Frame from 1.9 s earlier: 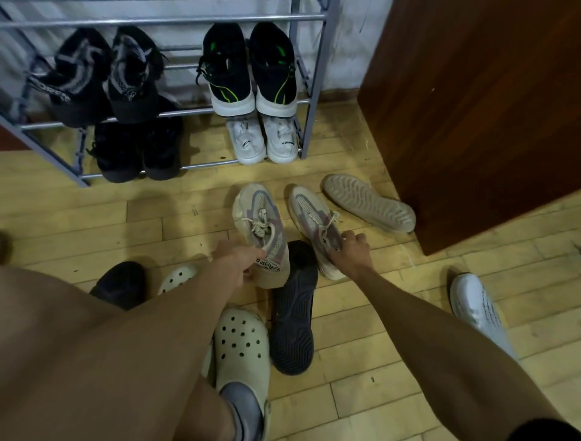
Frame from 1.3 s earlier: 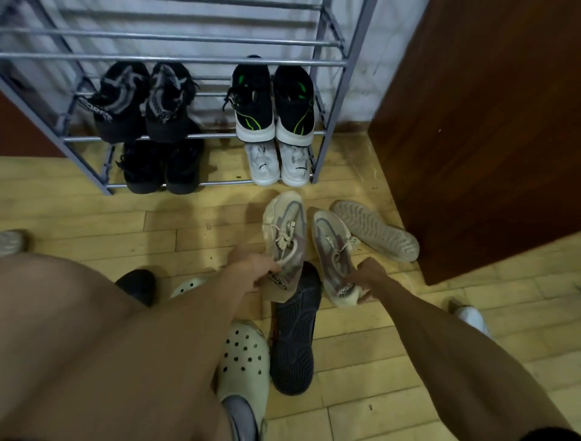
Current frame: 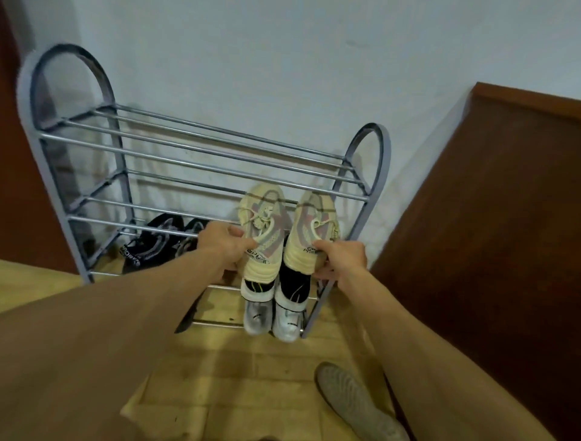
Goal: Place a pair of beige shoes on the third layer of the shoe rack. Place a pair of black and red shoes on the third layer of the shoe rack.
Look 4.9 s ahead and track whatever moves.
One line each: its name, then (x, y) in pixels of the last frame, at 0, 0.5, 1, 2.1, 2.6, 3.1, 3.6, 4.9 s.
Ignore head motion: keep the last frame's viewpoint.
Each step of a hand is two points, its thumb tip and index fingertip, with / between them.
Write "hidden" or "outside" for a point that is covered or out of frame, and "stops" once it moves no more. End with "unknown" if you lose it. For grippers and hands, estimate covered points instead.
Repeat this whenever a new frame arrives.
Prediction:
beige sneaker with grey panels: (263, 232) (272, 219) stops
left hand: (261, 245)/(248, 238) (270, 215)/(262, 225) (284, 308)/(279, 306) outside outside outside outside outside
right hand: (309, 243)/(319, 248) (318, 223)/(320, 230) (339, 318)/(336, 310) outside outside outside outside outside

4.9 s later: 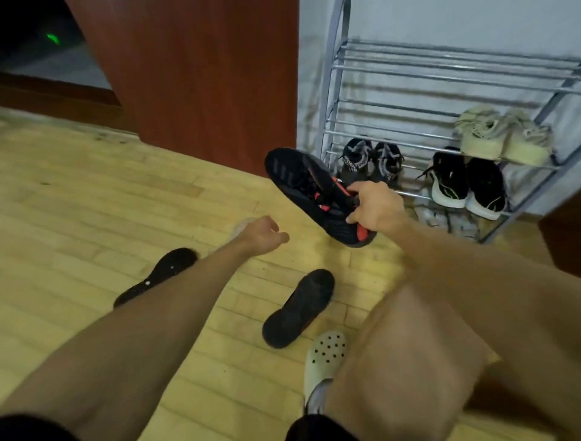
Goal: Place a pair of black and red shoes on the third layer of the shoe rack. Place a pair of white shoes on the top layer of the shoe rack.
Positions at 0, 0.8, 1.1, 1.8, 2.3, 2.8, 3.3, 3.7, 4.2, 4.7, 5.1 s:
black and red sneaker: (318, 196) (329, 269) (328, 274) (332, 279) (336, 293) (333, 288) (360, 210) (434, 151) (429, 120) (413, 118) (413, 117)
black and red sneaker: (299, 308) (299, 314) (288, 307) (277, 300) (282, 306) (288, 301) (300, 223) (380, 133) (388, 110) (379, 111) (378, 110)
left hand: (289, 236)/(276, 231) (296, 330)/(289, 323) (285, 324)/(272, 314) (284, 325)/(274, 315) (290, 338)/(262, 333) (283, 333)/(280, 330) (295, 238)/(292, 237) (371, 152)/(359, 157) (381, 121)/(373, 127) (368, 117)/(362, 125) (430, 142)/(416, 138)
right hand: (345, 221)/(346, 195) (327, 274)/(341, 270) (326, 280)/(337, 279) (329, 291)/(341, 286) (338, 307)/(349, 305) (334, 305)/(347, 299) (362, 232)/(372, 232) (439, 172)/(442, 177) (434, 129)/(440, 127) (423, 121)/(419, 131) (467, 159)/(464, 155)

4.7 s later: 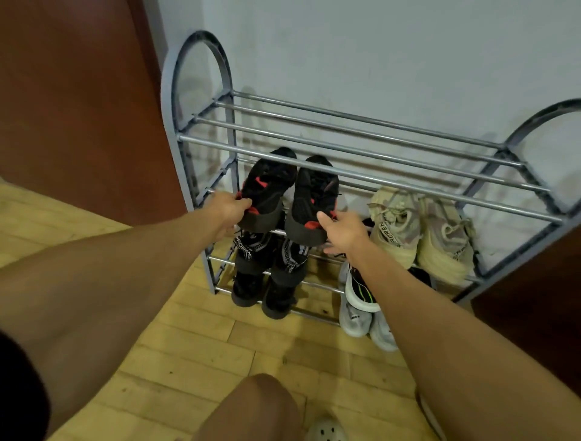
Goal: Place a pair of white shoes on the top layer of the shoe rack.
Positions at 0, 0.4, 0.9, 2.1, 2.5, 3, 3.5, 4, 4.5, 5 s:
white sneaker: hidden hidden hidden outside outside outside outside outside outside (4, 403)
left hand: (250, 199)/(248, 205) (300, 273)/(290, 254) outside outside outside outside outside outside/(22, 346) outside outside
right hand: (318, 212)/(318, 218) (359, 292)/(360, 275) outside outside outside outside outside (11, 400)/(73, 341) outside (13, 437)/(33, 425)

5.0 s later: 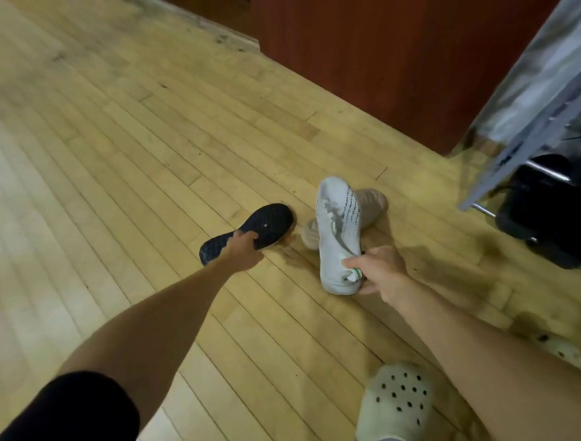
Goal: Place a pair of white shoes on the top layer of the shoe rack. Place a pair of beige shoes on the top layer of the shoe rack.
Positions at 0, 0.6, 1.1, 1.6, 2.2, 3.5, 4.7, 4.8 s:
white sneaker: (339, 235) (340, 260) (369, 301) (367, 311) (389, 304) hidden hidden hidden
white sneaker: (251, 233) (271, 248) (310, 296) (317, 297) (316, 274) hidden hidden hidden
left hand: (261, 255)/(255, 236) (258, 272)/(248, 254) (309, 322)/(314, 315) (318, 343)/(312, 338) (312, 312)/(301, 306) unknown
right hand: (342, 265)/(350, 263) (339, 283)/(348, 286) (368, 322)/(380, 318) (362, 336)/(375, 334) (388, 317)/(398, 303) unknown

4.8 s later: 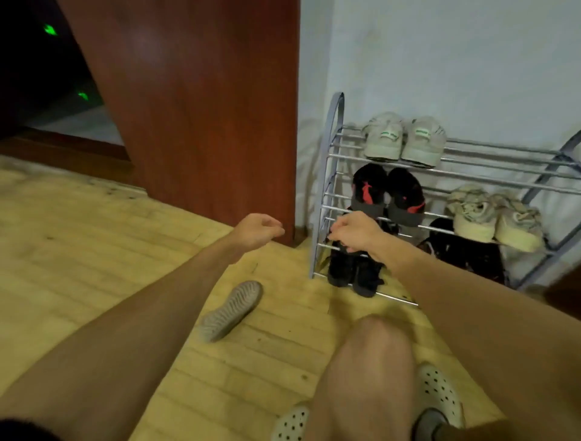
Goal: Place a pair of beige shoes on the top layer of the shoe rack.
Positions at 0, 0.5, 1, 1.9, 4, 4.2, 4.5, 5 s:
beige sneaker with lime stripe: (231, 310) (231, 310) (237, 308) (269, 335) hidden (517, 382) (513, 385) (468, 396)
beige sneaker with lime stripe: hidden hidden hidden hidden hidden (567, 402) (565, 410) (539, 427)
left hand: (284, 229)/(284, 228) (228, 315)/(225, 308) (222, 328)/(211, 310) (259, 364)/(254, 354) unknown
right hand: (333, 235)/(337, 238) (254, 313)/(254, 315) (269, 315)/(268, 318) (291, 342)/(290, 345) unknown

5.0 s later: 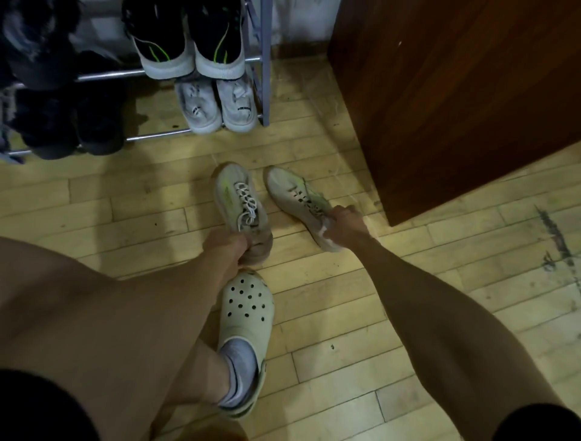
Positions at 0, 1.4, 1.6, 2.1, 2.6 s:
beige sneaker with lime stripe: (242, 212) hidden hidden hidden outside
beige sneaker with lime stripe: (302, 206) outside hidden outside outside
left hand: (253, 240)/(246, 236) outside unknown
right hand: (327, 229)/(331, 215) outside unknown

